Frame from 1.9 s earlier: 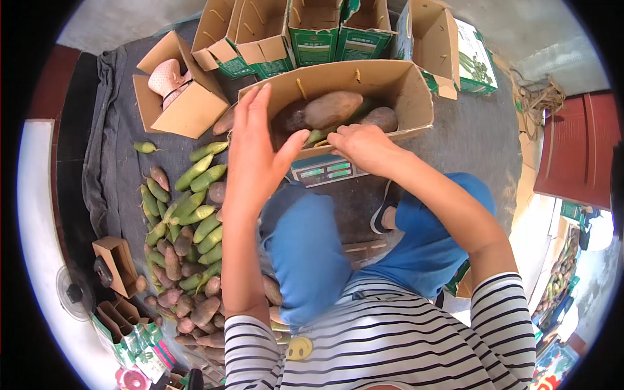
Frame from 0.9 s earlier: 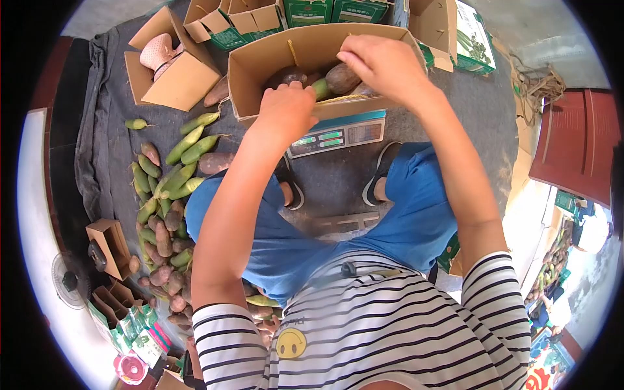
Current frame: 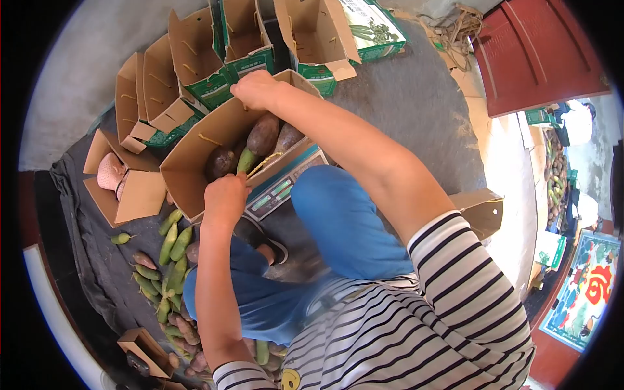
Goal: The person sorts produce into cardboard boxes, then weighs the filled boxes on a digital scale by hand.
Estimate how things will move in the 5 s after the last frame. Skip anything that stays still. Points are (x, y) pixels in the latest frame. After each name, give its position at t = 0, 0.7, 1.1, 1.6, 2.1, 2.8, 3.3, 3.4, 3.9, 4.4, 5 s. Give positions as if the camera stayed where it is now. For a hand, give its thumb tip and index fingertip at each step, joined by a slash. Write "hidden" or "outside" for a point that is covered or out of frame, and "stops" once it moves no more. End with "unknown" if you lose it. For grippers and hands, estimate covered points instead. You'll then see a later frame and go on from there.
cardboard produce box with yellow handles: (244, 146) (338, 138) (451, 166) (460, 178) stops
cardboard produce box with yellow handles: (476, 213) (476, 213) (476, 213) (476, 213) (473, 218) (561, 264) (210, 119) (218, 148) (216, 168) (215, 173) (224, 161)
long green radish: hidden hidden hidden hidden hidden hidden hidden (240, 357) (240, 357) (258, 353) (243, 319)
left hand: (248, 191)/(240, 185) (356, 177)/(357, 175) (468, 189)/(468, 186) (393, 157)/(394, 146) (299, 169)/(298, 157) (282, 178)/(278, 166) (286, 202)/(287, 189) (294, 209)/(295, 202) (259, 225)/(248, 211) (263, 334)/(254, 330) (250, 320)/(237, 319)
right hand: (246, 100)/(242, 97) (403, 111)/(404, 102) (493, 138)/(492, 135) (509, 185)/(517, 186) (468, 198)/(463, 201) (551, 187)/(556, 184) (276, 142)/(266, 133) (264, 158)/(257, 152) (268, 178)/(242, 167) (267, 174)/(250, 167) (271, 160)/(270, 152)

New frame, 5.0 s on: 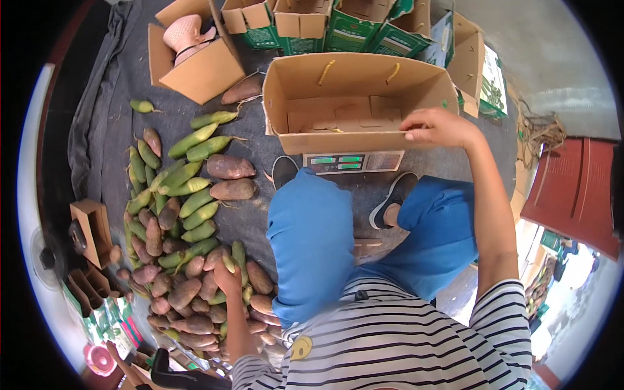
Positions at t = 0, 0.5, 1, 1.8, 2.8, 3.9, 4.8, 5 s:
cardboard produce box with yellow handles: (359, 102) (397, 113) (412, 106) (406, 109) (396, 105) (423, 105) (355, 112) (349, 99)
long green radish: (228, 261) (279, 143) (351, 114) (355, 123) stops
left hand: (235, 266)/(222, 258) (318, 169)/(277, 112) (357, 124)/(359, 101) (352, 143)/(350, 134) (352, 141)/(349, 131) (345, 142)/(351, 124) (275, 211)/(267, 204) (248, 201)/(241, 194)
right hand: (409, 137)/(406, 128) (417, 134)/(410, 132) (412, 136)/(410, 136) (418, 124)/(416, 120) (436, 105)/(432, 104) (454, 100)/(457, 101) (393, 138)/(390, 130) (394, 136)/(391, 128)

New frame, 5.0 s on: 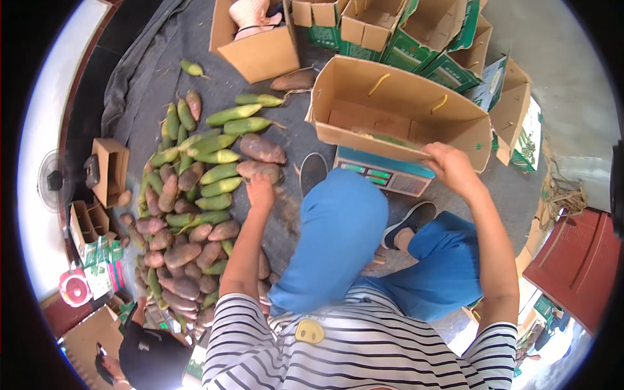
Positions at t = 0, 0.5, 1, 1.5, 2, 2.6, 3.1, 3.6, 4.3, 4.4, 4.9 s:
cardboard produce box with yellow handles: (400, 115) (397, 111) (405, 114) (417, 121) (399, 109) (389, 113) (397, 107) (405, 112) (409, 114) (409, 113) (396, 107)
brown sweet potato: (259, 172) (257, 176) (271, 194) (350, 108) (359, 105) stops
green radish: (244, 243) (244, 243) (244, 243) (244, 243) (244, 243) (244, 243) (248, 236) (252, 227) (422, 138) stops
left hand: (271, 186)/(267, 177) (266, 179)/(269, 166) (280, 203)/(265, 186) (390, 137)/(353, 63) (349, 155)/(338, 129) (252, 219)/(249, 216) (253, 230)/(250, 223) (258, 233)/(248, 218) (290, 125)/(269, 111) (279, 143)/(268, 137) (274, 163)/(264, 169)

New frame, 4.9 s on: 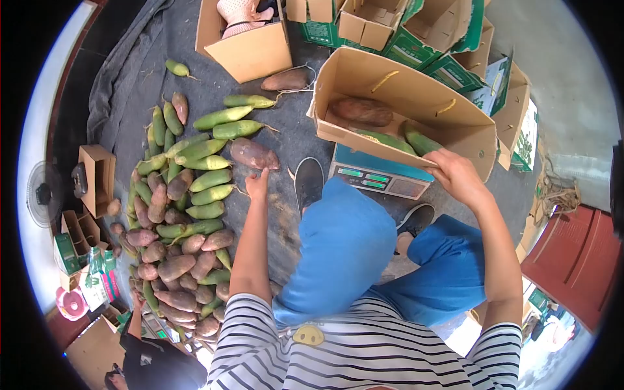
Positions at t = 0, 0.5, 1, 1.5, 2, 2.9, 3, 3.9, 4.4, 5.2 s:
large purple sweet potato: (254, 154) (254, 155) (256, 176) (423, 107) (410, 122) stops
green radish: (212, 194) (212, 194) (212, 194) (212, 194) (212, 194) (209, 195) (208, 196) (216, 194) (274, 72) (369, 114)
left hand: (267, 169)/(256, 174) (263, 145)/(250, 167) (251, 185)/(261, 172) (442, 124)/(422, 90) (307, 184)/(301, 167) (236, 191)/(235, 187) (236, 191)/(235, 188) (231, 194)/(233, 191) (174, 124)/(190, 100) (334, 208)/(326, 174)
right hand: (431, 171)/(429, 161) (429, 169)/(426, 158) (434, 170)/(432, 161) (432, 176)/(429, 165) (431, 174)/(429, 164) (425, 173)/(423, 161) (424, 172)/(422, 161) (428, 174)/(430, 164) (427, 177)/(430, 168) (451, 170)/(456, 155)

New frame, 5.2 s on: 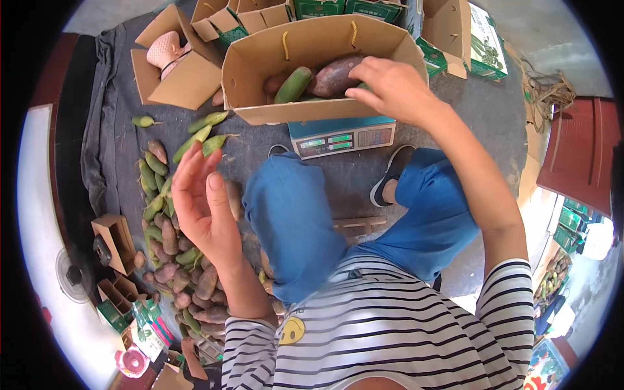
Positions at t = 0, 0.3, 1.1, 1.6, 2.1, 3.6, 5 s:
cardboard produce box with yellow handles: (324, 70) (320, 77) (320, 77) (320, 77) (320, 77) (334, 62) (330, 73)
cardboard produce box with yellow handles: hidden hidden hidden hidden hidden (539, 218) (488, 231)
reddish-brown sweet potato: hidden hidden (277, 206) (277, 206) hidden (368, 94) (337, 99)
left hand: (212, 174)/(198, 153) (192, 165)/(180, 147) (278, 221)/(265, 216) (290, 213)/(272, 216) (294, 208)/(274, 204) (371, 103)/(377, 57) (312, 116)/(321, 109)
right hand: (356, 96)/(358, 81) (513, 332)/(515, 325) outside (390, 337)/(355, 328) (360, 71)/(363, 76) (370, 114)/(370, 110) (496, 227)/(504, 236)

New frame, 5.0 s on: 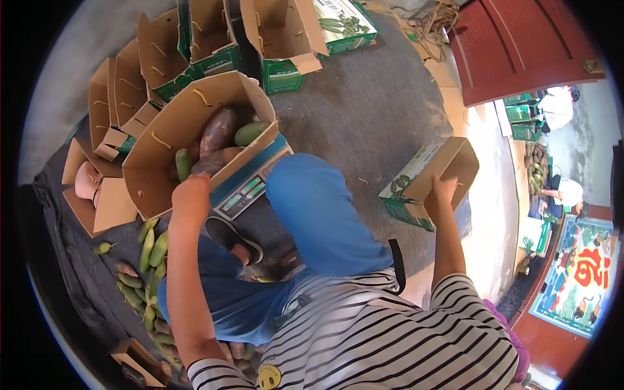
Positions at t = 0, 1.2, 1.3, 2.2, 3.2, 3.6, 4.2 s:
cardboard produce box with yellow handles: (200, 144) (198, 146) (195, 144) (428, 176) (434, 193) stops
cardboard produce box with yellow handles: (431, 182) (365, 50) (365, 50) (365, 50) (365, 50) (374, 110) (370, 116)
left hand: (199, 192)/(202, 182) (209, 188)/(207, 182) (211, 189)/(207, 183) (430, 175)/(432, 173) (249, 191)/(240, 180) (253, 194)/(242, 183) (250, 191)/(249, 181)
right hand: (436, 174)/(450, 176) (188, 101)/(178, 80) (190, 109)/(188, 96) (442, 195)/(445, 201) (338, 67)/(344, 63) (398, 142)/(410, 152) (365, 133)/(367, 129)

